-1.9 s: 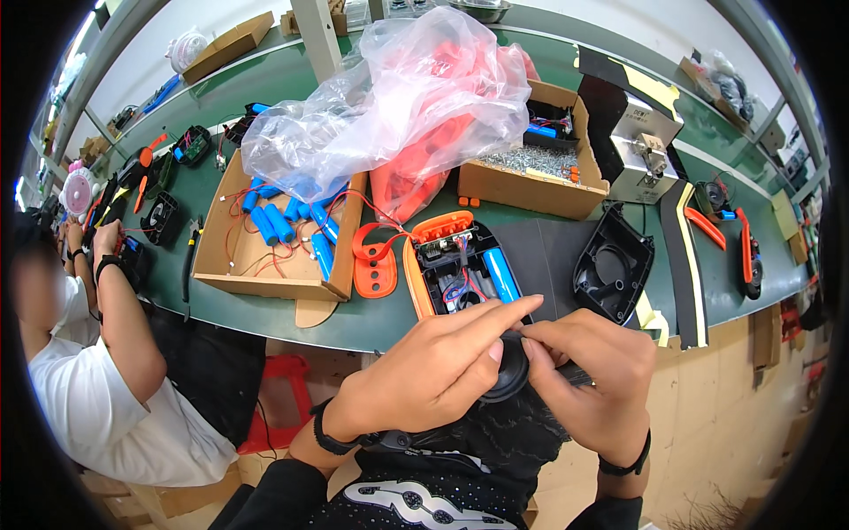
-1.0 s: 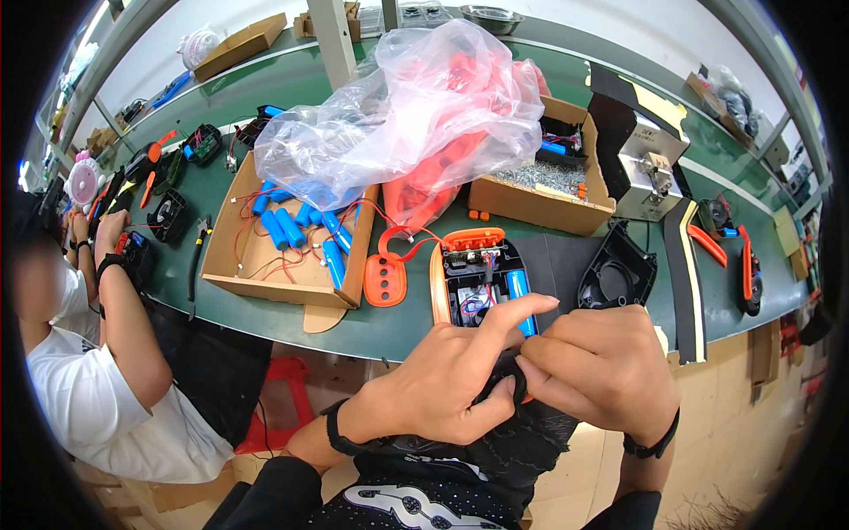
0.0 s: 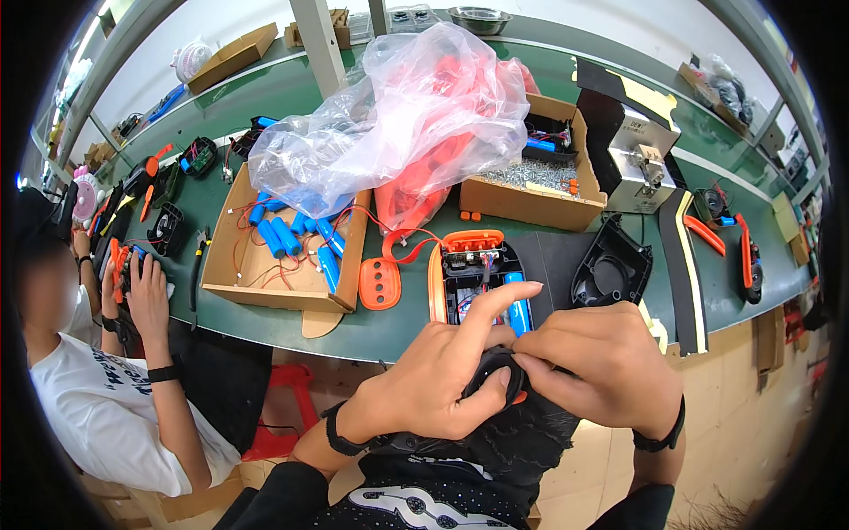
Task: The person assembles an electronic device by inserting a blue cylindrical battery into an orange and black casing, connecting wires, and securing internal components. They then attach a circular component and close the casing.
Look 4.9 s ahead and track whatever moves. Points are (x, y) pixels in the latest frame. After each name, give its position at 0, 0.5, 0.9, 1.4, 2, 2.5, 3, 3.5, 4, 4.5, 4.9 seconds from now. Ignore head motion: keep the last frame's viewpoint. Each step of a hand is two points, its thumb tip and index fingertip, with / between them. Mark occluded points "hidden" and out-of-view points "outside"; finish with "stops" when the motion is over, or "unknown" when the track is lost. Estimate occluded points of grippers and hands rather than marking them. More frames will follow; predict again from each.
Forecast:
round black speaker: (496, 375) (493, 372) (499, 346) (459, 299) (465, 313) (492, 280) (509, 263) (548, 264) (576, 281) (579, 290) (563, 273)
black casing cover: (612, 269) (612, 269) (612, 269) (612, 269) (612, 269) (612, 269) (609, 274) (571, 297) (568, 319) stops
small orange cap: (520, 396) (520, 396) (520, 396) (520, 396) (497, 424) (486, 436) (559, 244) stops
left hand: (495, 378)/(519, 281) (498, 371)/(512, 277) (509, 360)/(492, 262) (475, 291)/(452, 256) (473, 304)/(445, 269) (504, 268)/(484, 226) (521, 267)/(504, 224) (541, 282)/(544, 225) (573, 323)/(591, 256) (566, 319)/(575, 233) (553, 299)/(562, 245)
right hand: (532, 370)/(531, 350) (533, 351)/(517, 338) (519, 369)/(541, 316) (553, 346)/(565, 331) (464, 381)/(459, 361) (485, 424)/(489, 418) (584, 325)/(606, 294) (582, 365)/(578, 349) (555, 303)/(558, 247) (578, 331)/(594, 215) (550, 297)/(569, 247)

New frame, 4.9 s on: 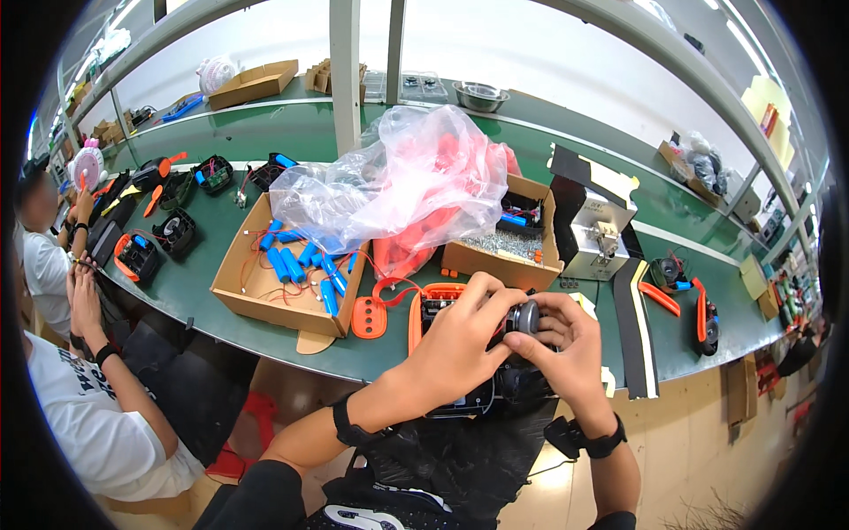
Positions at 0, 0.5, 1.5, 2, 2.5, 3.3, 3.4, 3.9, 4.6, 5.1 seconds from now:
orange and black casing with battery: (440, 325) (440, 325) (440, 325) (440, 325) (454, 349) (448, 346) (442, 346) (451, 346) (450, 347) (442, 349)
round black speaker: (521, 321) (531, 341) (520, 346) (524, 341) (527, 345) (539, 362) (541, 366) (565, 376) hidden hidden
black casing cover: (523, 379) (523, 379) (523, 379) (523, 379) (532, 355) (539, 368) (540, 370) (565, 380) (509, 359) (491, 364)
left hand: (512, 340)/(521, 298) (484, 346)/(489, 338) (483, 370)/(490, 356) (437, 350)/(438, 329) (436, 357)/(405, 320) (407, 324)/(459, 301) (401, 319)/(461, 294) (406, 318)/(467, 313) (436, 340)/(466, 309) (447, 347)/(467, 316)
right hand: (509, 338)/(528, 301) (540, 363)/(528, 323) (533, 370)/(516, 330) (535, 353)/(538, 316) (528, 354)/(550, 333) (584, 364)/(538, 339) (588, 367)/(542, 336) (620, 385)/(568, 343) (480, 388)/(530, 312) (457, 392)/(512, 317)

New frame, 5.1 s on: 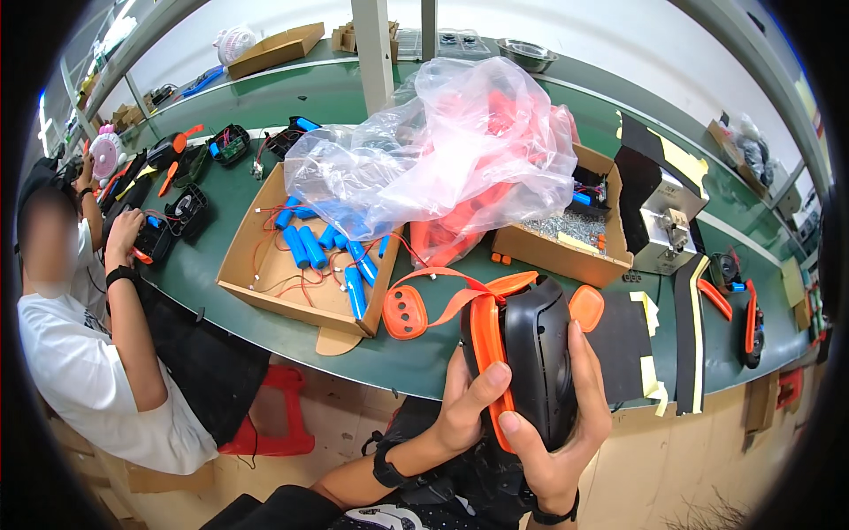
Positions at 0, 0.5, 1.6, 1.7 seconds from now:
orange and black casing with battery: (488, 358) (490, 355) (443, 389) (432, 401)
black casing cover: (539, 364) (538, 361) (504, 411) (496, 426)
left hand: (498, 366)/(519, 314) (509, 366)/(489, 279) (479, 437)/(503, 310) (460, 457)/(508, 324)
right hand: (504, 417)/(576, 324) (504, 418)/(576, 324) (523, 462)/(570, 366) (535, 476)/(571, 377)

